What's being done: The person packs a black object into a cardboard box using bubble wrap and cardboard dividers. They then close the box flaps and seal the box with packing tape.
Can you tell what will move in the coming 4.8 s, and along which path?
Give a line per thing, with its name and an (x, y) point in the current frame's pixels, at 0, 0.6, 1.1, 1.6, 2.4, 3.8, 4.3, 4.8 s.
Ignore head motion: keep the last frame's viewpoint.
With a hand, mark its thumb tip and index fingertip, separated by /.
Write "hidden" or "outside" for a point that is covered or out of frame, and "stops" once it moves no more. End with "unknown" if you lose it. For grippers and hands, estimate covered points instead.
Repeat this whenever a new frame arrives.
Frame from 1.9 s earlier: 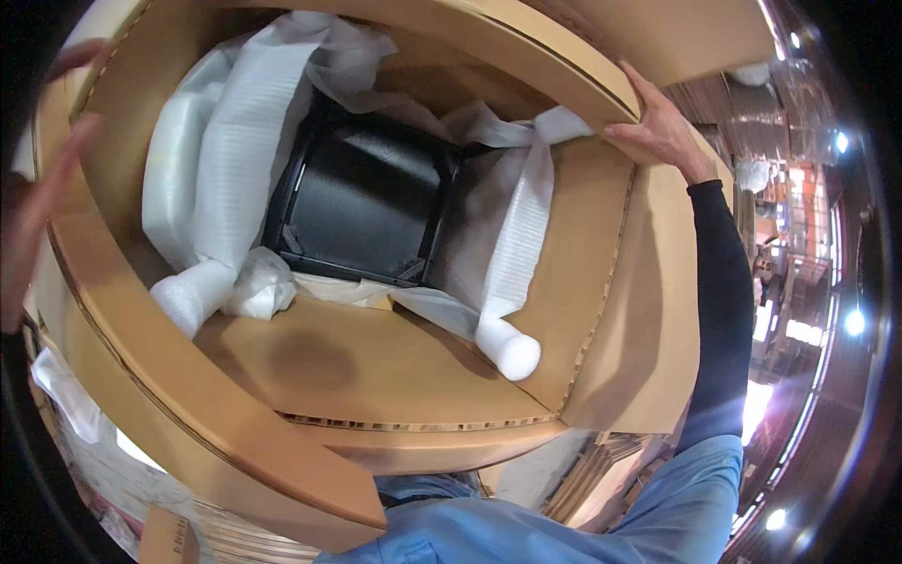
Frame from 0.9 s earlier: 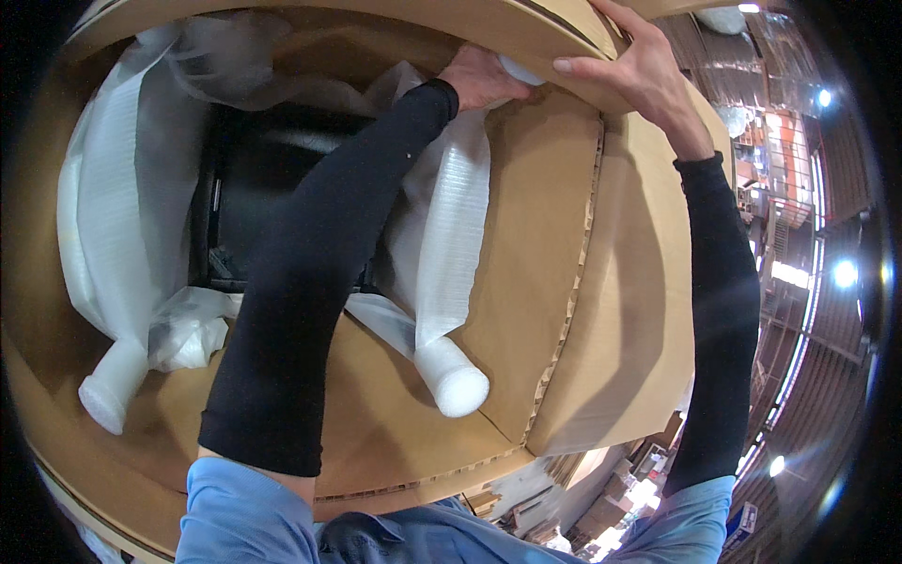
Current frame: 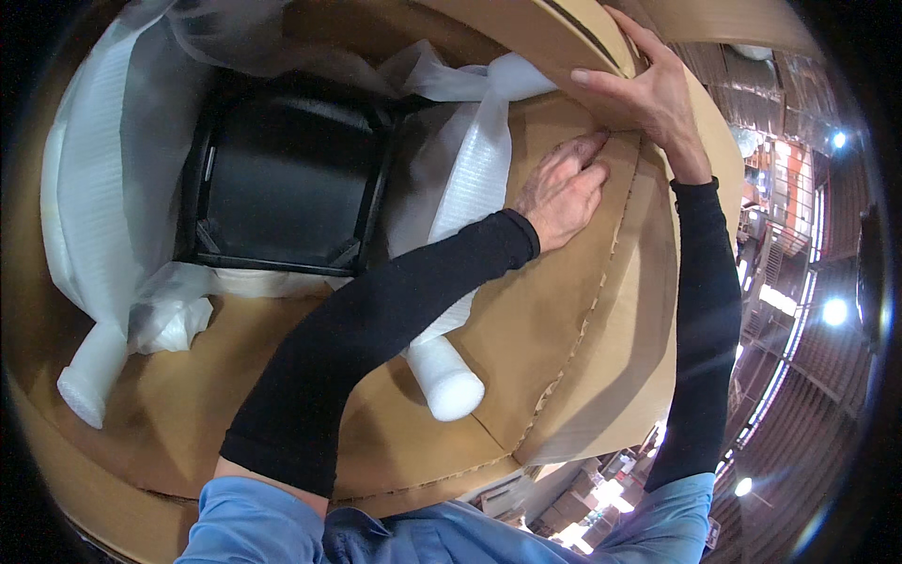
long folded cardboard brace: (528, 25) (550, 17) (576, 41) (524, 40) outside (475, 19) (516, 38) (549, 57)
left hand: (595, 182)/(596, 177) (573, 96)/(552, 57) (576, 75)/(554, 49) (546, 99)/(531, 60) (484, 63)/(490, 43) (544, 105)/(518, 57) (546, 102)/(519, 54) (528, 81)/(485, 44)
right hand: (571, 74)/(608, 10) (595, 72)/(606, 2) (582, 63)/(597, 12) (531, 80)/(558, 2) (522, 72)/outside (551, 80)/(542, 3) (552, 85)/(542, 11) (546, 82)/(531, 3)

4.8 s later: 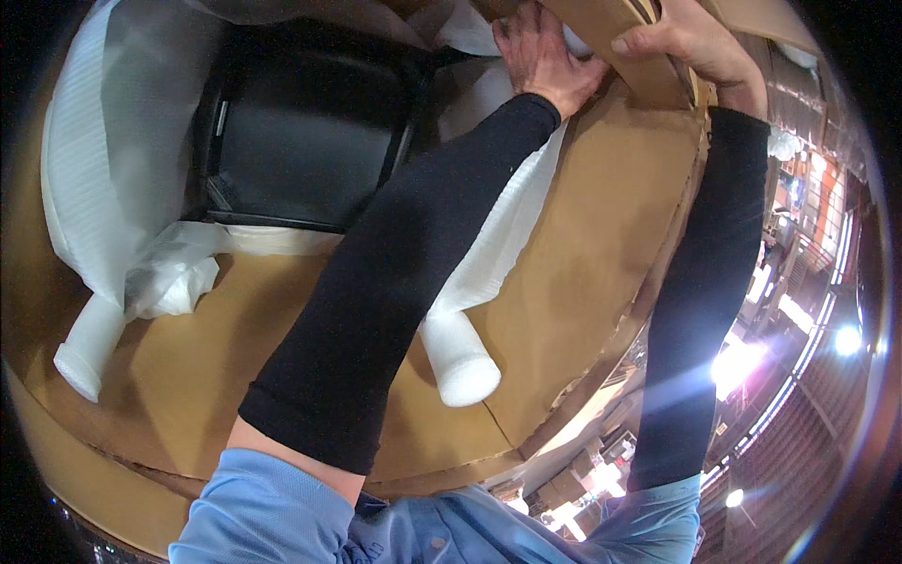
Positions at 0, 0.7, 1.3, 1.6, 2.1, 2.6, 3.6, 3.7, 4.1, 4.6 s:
long folded cardboard brace: (620, 25) (642, 43) outside outside outside hidden hidden hidden hidden hidden
long folded cardboard brace: (92, 486) (92, 486) (92, 486) (92, 486) (92, 486) (92, 486) (38, 344) hidden hidden hidden
left hand: (588, 50)/(542, 5) (593, 70)/(609, 66) (579, 45)/(589, 34) (532, 26)/(547, 18) (586, 82)/(577, 37) (530, 61)/(491, 36) unknown
right hand: (616, 51)/outside (619, 51)/outside (628, 54)/outside (609, 40)/outside (578, 34)/outside outside unknown

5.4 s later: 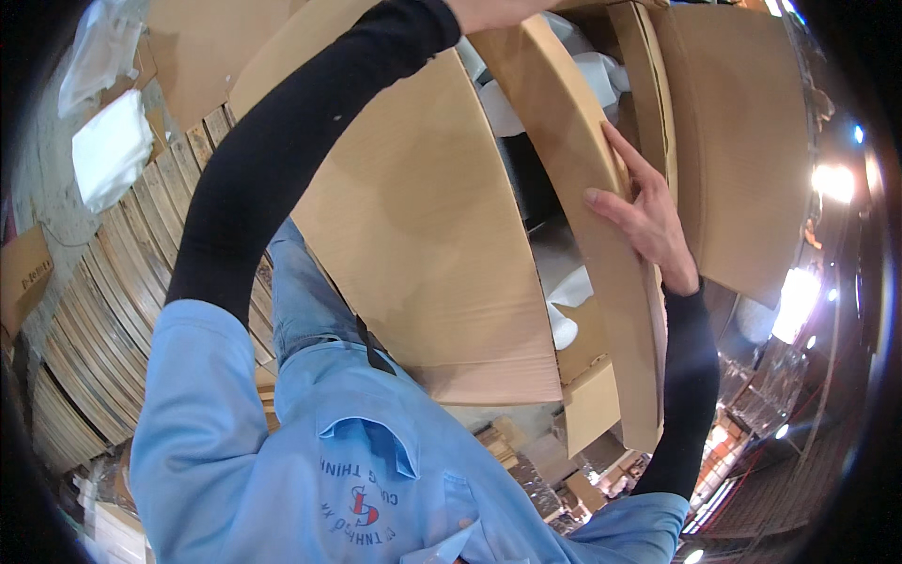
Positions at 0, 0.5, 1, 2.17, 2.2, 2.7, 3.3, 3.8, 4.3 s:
long folded cardboard brace: (585, 176) (541, 162) (533, 208) (469, 267) (464, 268) (448, 264) (461, 280) (429, 300) (429, 294)
left hand: outside (510, 86)/(513, 57) (483, 151)/(498, 130) (534, 352)/(521, 352) (534, 346)/(522, 345) (570, 343)/(552, 333) (562, 345)/(542, 357) (561, 355)/(533, 376) (552, 348)/(530, 358)
right hand: (592, 199)/(602, 126) (534, 192)/(534, 120) (561, 308)/(597, 241) (534, 360)/(558, 321) (531, 360)/(556, 322) (551, 394)/(570, 338) (553, 382)/(567, 340) (528, 393)/(567, 359) (546, 372)/(559, 350)

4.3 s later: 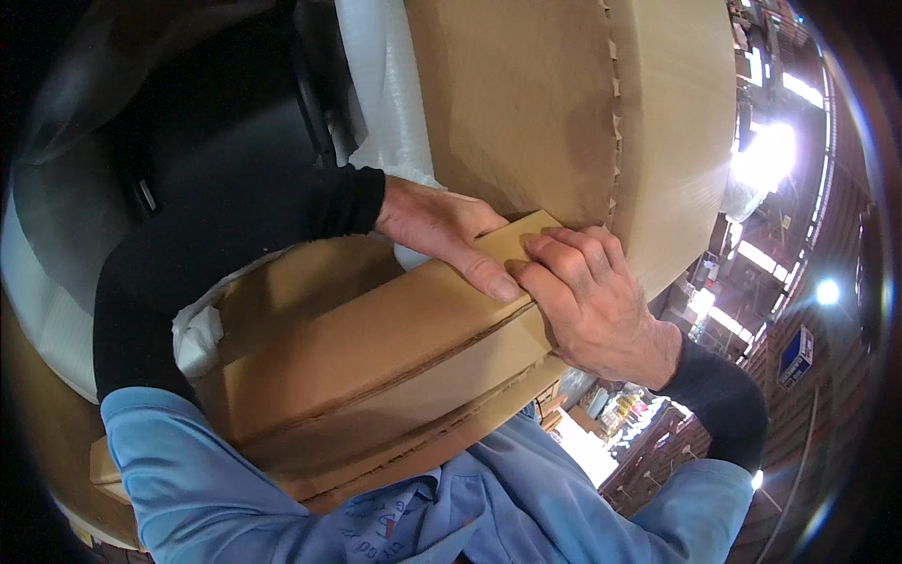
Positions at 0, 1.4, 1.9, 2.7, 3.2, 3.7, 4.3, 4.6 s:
long folded cardboard brace: (359, 367) (379, 381) (376, 397) (360, 384) (353, 364) (359, 383) (323, 381) (304, 369)
left hand: (502, 310)/(509, 286) (493, 303)/(474, 281) (478, 315)/(437, 263) (479, 288)/(443, 275) (441, 290)/(420, 275) (428, 313)/(438, 299) (378, 331)/(387, 277) (358, 383)/(358, 321)
right hand: (546, 307)/(524, 262) (499, 397)/(535, 333) (486, 391)/(523, 325) (480, 411)/(515, 335) (440, 402)/(472, 329) (477, 388)/(476, 350) (410, 380)/(412, 304) (413, 353)/(403, 282)

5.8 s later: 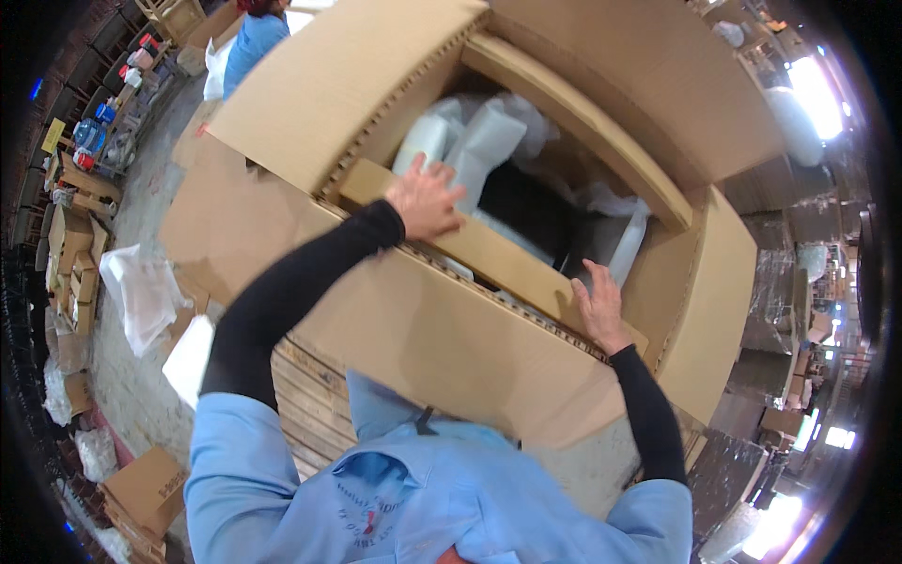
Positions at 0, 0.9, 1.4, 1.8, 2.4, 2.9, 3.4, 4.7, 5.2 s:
left hand: (458, 216)/(449, 193) (340, 510)/(338, 510) (395, 507)/(401, 505) outside outside outside outside outside outside
right hand: (576, 279)/(586, 264) (514, 209)/(530, 205) (302, 387)/(295, 361) (263, 506)/(256, 492) (205, 524)/(203, 517) (192, 533)/(191, 526) (186, 547)/(185, 540) (147, 532)/(144, 526) (150, 531)/(149, 526)

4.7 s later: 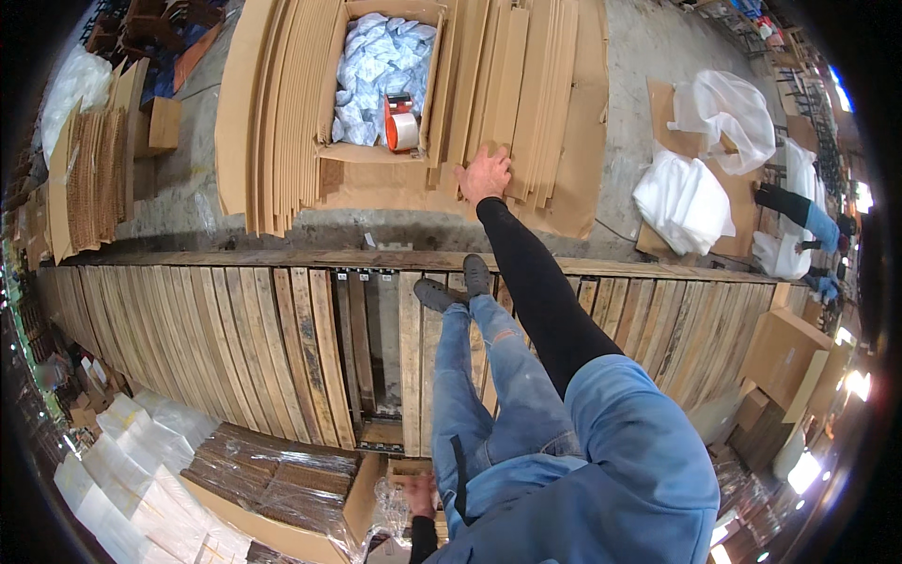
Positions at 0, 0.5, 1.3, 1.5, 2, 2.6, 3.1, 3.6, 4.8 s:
bunch of long cardboard strips: (500, 85) (499, 88) (367, 245) (340, 268) (268, 284) (230, 327) (260, 358) (304, 407) (584, 356)
left hand: (423, 472)/(422, 471) (416, 452)/(415, 451) (408, 284)/(409, 277) (386, 305)/(386, 292) (358, 334)/(341, 315) (270, 350)/(272, 329) (304, 360)/(299, 351) (336, 401)/(341, 399) (518, 347)/(551, 323)
right hand: (459, 169)/(485, 155) (471, 179)/(487, 170) (444, 337)/(437, 324) (449, 203)/(461, 201) (496, 203)/(489, 206) (369, 401)/(372, 392) (279, 279)/(285, 266) (271, 148)/(281, 139) (507, 465)/(520, 454)

